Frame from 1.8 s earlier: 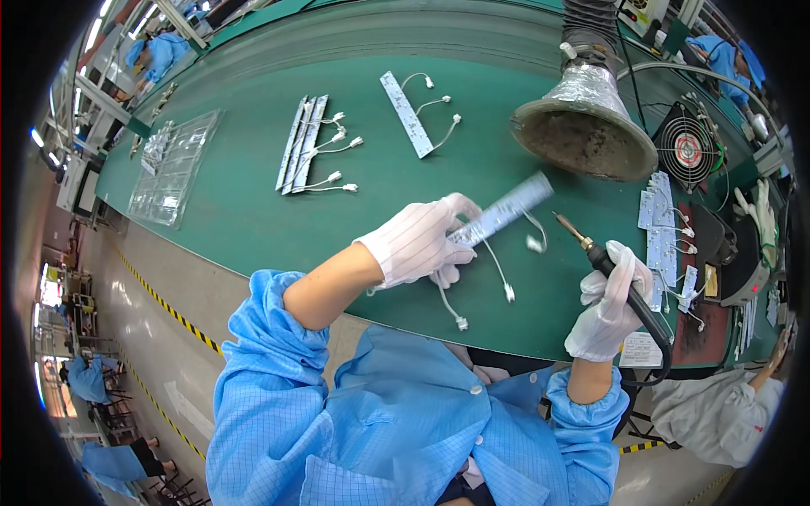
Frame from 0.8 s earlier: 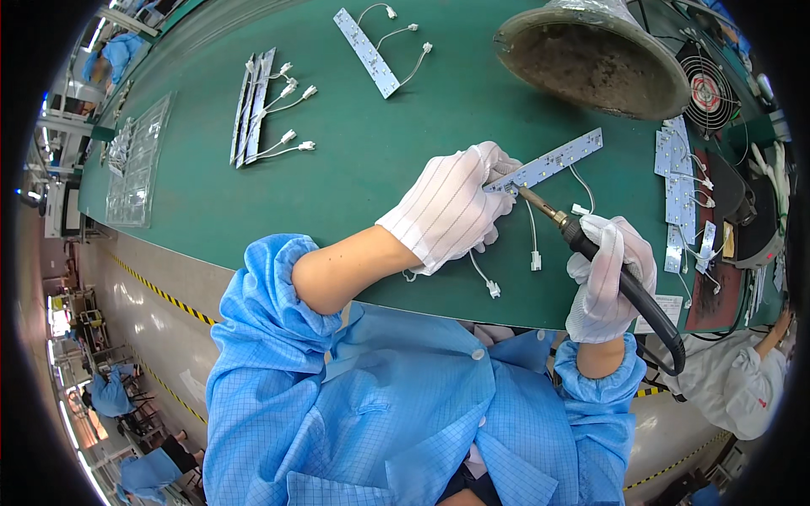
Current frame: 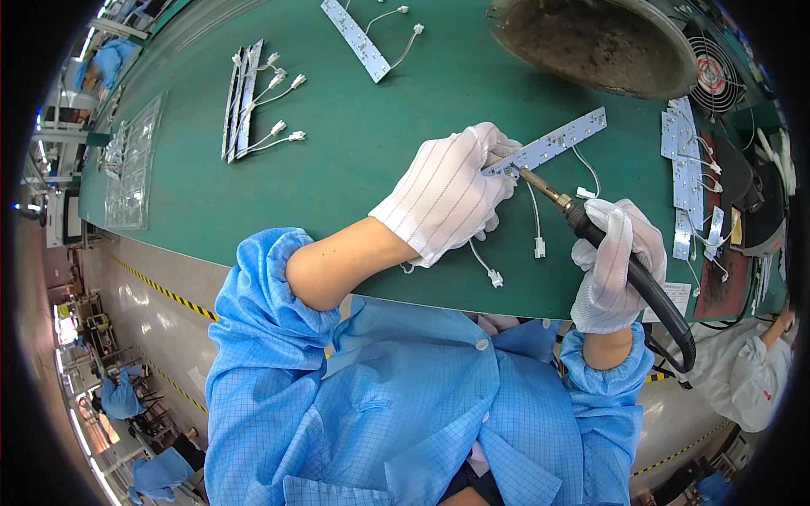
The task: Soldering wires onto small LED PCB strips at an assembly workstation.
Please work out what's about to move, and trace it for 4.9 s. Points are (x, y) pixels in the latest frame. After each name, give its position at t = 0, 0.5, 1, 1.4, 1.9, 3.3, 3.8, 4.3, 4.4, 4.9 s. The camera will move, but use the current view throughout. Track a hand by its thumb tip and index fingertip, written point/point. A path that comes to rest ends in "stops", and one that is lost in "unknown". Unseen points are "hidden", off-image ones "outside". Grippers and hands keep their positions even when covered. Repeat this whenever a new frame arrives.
black-handled soldering iron: (592, 231) (598, 238) (591, 237) (595, 236) (623, 226) (610, 231) (607, 230) (632, 224) (632, 225) (616, 231)
LED strip with three white wires: (499, 171) (498, 170) (496, 170) (496, 169) (504, 189) (498, 181) (496, 182) (462, 218) (460, 222) (455, 226)
left hand: (509, 195)/(500, 188) (510, 186)/(505, 168) (507, 184)/(504, 166) (509, 184)/(503, 168) (524, 196)/(502, 164) (519, 191)/(506, 159) (520, 193)/(508, 158) (485, 193)/(455, 140) (527, 191)/(495, 136) (530, 182)/(513, 159)
right hand: (593, 233)/(612, 201) (598, 233)/(618, 209) (611, 233)/(606, 212) (601, 240)/(606, 217) (623, 213)/(654, 206) (609, 234)/(636, 207) (603, 231)/(634, 205) (629, 218)/(664, 212) (627, 220)/(659, 206) (607, 229)/(647, 210)

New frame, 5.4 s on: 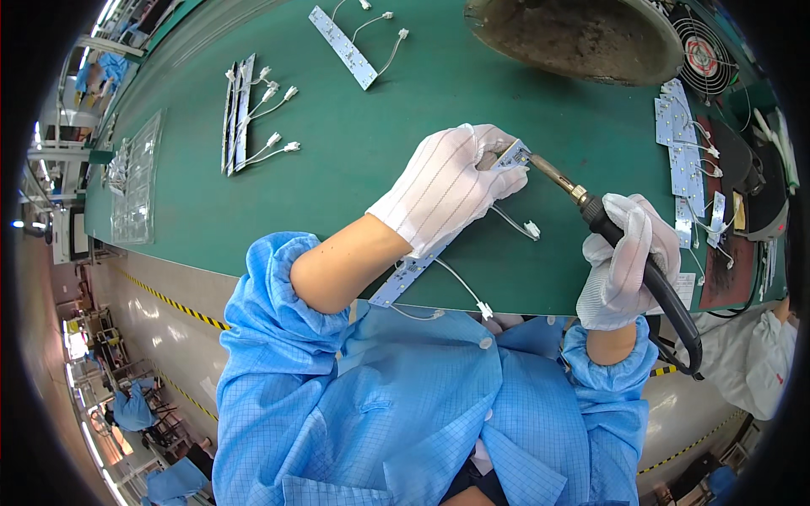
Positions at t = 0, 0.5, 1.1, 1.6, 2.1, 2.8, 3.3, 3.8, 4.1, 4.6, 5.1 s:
black-handled soldering iron: (604, 221) (606, 221) (613, 221) (608, 223) (606, 220) (625, 206) (622, 202) (620, 201) (622, 204) (634, 212) (582, 221)
LED strip with three white wires: (449, 226) (449, 226) (449, 223) (449, 224) (449, 223) (425, 230) (221, 124) stops
LED strip with three white wires: (343, 47) (343, 47) (343, 47) (343, 47) (343, 47) (343, 47) (343, 47) (356, 44) (353, 117) (522, 157) (502, 165)
left hand: (517, 182)/(513, 167) (523, 186)/(510, 161) (519, 173)/(501, 157) (517, 175)/(500, 158) (517, 176)/(502, 159) (421, 246)/(428, 197) (223, 114)/(219, 119) (390, 49)/(351, 62) (356, 156)/(337, 155) (508, 206)/(495, 170) (495, 185)/(490, 168)
right hand: (601, 224)/(625, 195) (596, 223)/(632, 193) (604, 218)/(646, 199) (594, 222)/(633, 192) (601, 222)/(634, 194) (630, 200)/(648, 179) (636, 203)/(638, 177) (647, 191)/(630, 176) (633, 204)/(641, 179) (640, 213)/(668, 193) (590, 218)/(605, 192)

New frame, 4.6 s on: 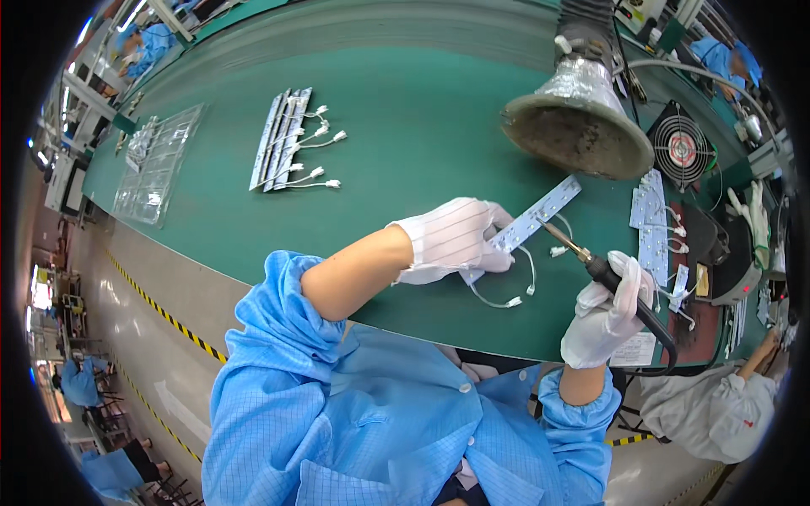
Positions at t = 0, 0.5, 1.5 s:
black-handled soldering iron: (605, 275) (563, 279) (567, 279)
LED strip with three white wires: (523, 228) (506, 232) (503, 230)
left hand: (508, 264)/(499, 236) (499, 247)/(495, 234) (502, 248)/(494, 234)
right hand: (610, 277)/(632, 259) (570, 278)/(583, 256) (570, 277)/(583, 259)

